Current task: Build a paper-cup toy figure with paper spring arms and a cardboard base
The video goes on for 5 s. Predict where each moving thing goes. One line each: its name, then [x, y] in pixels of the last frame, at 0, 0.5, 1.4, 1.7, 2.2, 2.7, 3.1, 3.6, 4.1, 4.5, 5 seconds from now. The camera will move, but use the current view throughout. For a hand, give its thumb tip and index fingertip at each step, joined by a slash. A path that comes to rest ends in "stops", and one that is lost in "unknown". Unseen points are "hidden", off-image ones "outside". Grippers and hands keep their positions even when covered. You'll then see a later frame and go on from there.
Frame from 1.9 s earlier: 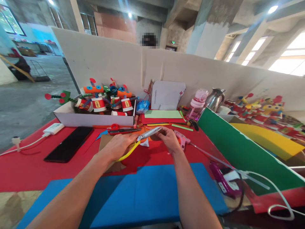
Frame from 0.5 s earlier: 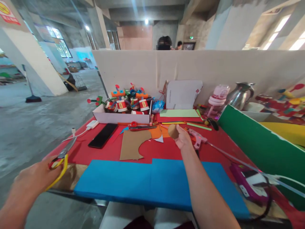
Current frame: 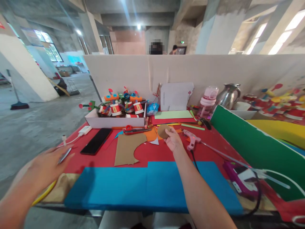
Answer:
brown cardboard disc: [163, 131] [161, 130] [155, 133] [152, 135] hidden hidden hidden hidden hidden hidden hidden
red and white paper cup: [132, 116] [132, 117] [147, 133] [144, 133] [146, 130] [147, 130] [149, 131] [154, 136] [155, 137] stops
left hand: [69, 153]/[74, 149] [130, 115]/[129, 114] [146, 127]/[144, 123] [143, 127]/[142, 125] [140, 123]/[144, 122] [143, 123]/[148, 124] [149, 138]/[148, 118] [157, 145]/[157, 123] [157, 147]/[156, 126] [158, 148]/[156, 124] [149, 130]/[152, 131]
right hand: [163, 129]/[167, 127] [163, 129]/[164, 126] [155, 128]/[154, 127] [153, 130]/[150, 126] [152, 132]/[151, 132] [153, 129]/[150, 130] [157, 127]/[155, 124] [156, 127]/[156, 127] [157, 127]/[157, 128] [158, 126]/[158, 127] [159, 125]/[153, 129]

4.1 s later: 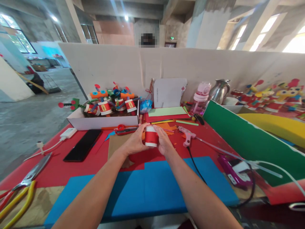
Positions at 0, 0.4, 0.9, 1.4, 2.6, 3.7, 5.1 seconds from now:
red and white paper cup: [152, 136] [152, 136] [154, 138] [154, 138] [153, 137] [152, 137] [145, 129]
left hand: [154, 146]/[151, 124] [154, 148]/[151, 122] [145, 129]/[148, 130] [145, 130]/[148, 131] [155, 148]/[152, 121] [153, 147]/[151, 125] [146, 137]/[143, 120]
right hand: [153, 125]/[153, 126] [154, 124]/[153, 125] [155, 123]/[148, 127] [155, 124]/[148, 128] [154, 124]/[154, 127] [159, 121]/[150, 127] [166, 117]/[157, 122]

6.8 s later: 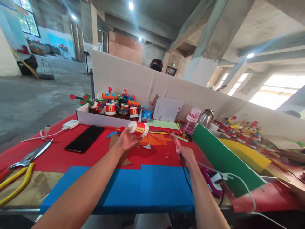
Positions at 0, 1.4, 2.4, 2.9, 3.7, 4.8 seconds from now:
red and white paper cup: [139, 128] [135, 130] [139, 137] stops
pink hot glue gun: [177, 142] [167, 128] [166, 140] stops
left hand: [133, 127]/[139, 124] [128, 128]/[136, 127] [133, 135]/[141, 131] stops
right hand: [176, 144]/[178, 150] [163, 129]/[163, 135] [163, 144]/[163, 148] [163, 144]/[164, 150] [163, 144]/[166, 152] [162, 144]/[163, 149]

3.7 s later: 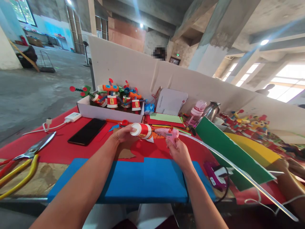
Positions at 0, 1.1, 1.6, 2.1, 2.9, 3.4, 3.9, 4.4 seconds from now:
pink hot glue gun: [169, 134] [169, 134] [169, 135] [169, 136] [165, 135] stops
left hand: [136, 130]/[143, 124] [136, 130]/[143, 126] [136, 128]/[142, 125] [140, 125]/[143, 123] stops
right hand: [166, 138]/[170, 146] [166, 138]/[167, 143] [166, 140]/[165, 144] [165, 141]/[165, 139] [162, 140]/[163, 137] [161, 142]/[162, 139] [160, 143]/[160, 140] [160, 140]/[162, 135]

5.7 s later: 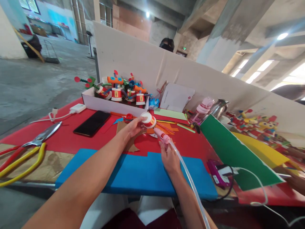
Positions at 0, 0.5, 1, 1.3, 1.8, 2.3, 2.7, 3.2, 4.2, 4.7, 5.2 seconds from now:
pink hot glue gun: [163, 136] [159, 138] [159, 138] [161, 138] [161, 138] [163, 135] [165, 135] [164, 135] [177, 135] [173, 136] [183, 138]
left hand: [147, 118]/[148, 118] [147, 119]/[149, 118] [147, 118]/[149, 118] [147, 118]/[149, 117] [147, 118]/[149, 118] [147, 119]/[150, 118] [147, 119]/[150, 118] [147, 119]/[150, 118] [144, 117]/[146, 115] [148, 119]/[147, 112] [152, 124]/[149, 114]
right hand: [160, 141]/[162, 140] [158, 143]/[159, 144] [158, 142]/[160, 143] [160, 142]/[161, 143] [160, 142]/[161, 143] [162, 140]/[164, 140] [163, 139]/[164, 138] [161, 141]/[163, 139] [171, 135]/[172, 141] [172, 124]/[169, 131] [165, 122]/[162, 121]

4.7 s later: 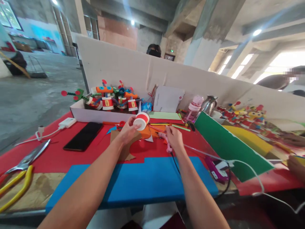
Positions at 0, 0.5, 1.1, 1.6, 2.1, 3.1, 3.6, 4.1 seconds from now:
red and white paper cup: [141, 121] [145, 125] [145, 128] [145, 127] [144, 128] [144, 130] [145, 129] [147, 132]
pink hot glue gun: [166, 138] [176, 139] stops
left hand: [141, 125]/[139, 117] [145, 129]/[142, 119] [144, 130]/[146, 124] [141, 128]/[144, 124] [142, 128]/[145, 124] [142, 129]/[145, 127] [144, 130]/[145, 124] [147, 142]/[150, 123]
right hand: [165, 126]/[164, 133] [158, 125]/[156, 124] [158, 126]/[156, 127] [156, 129]/[155, 126] [155, 129]/[154, 127] [155, 130]/[153, 128] [155, 129]/[153, 128] [147, 144]/[150, 119]

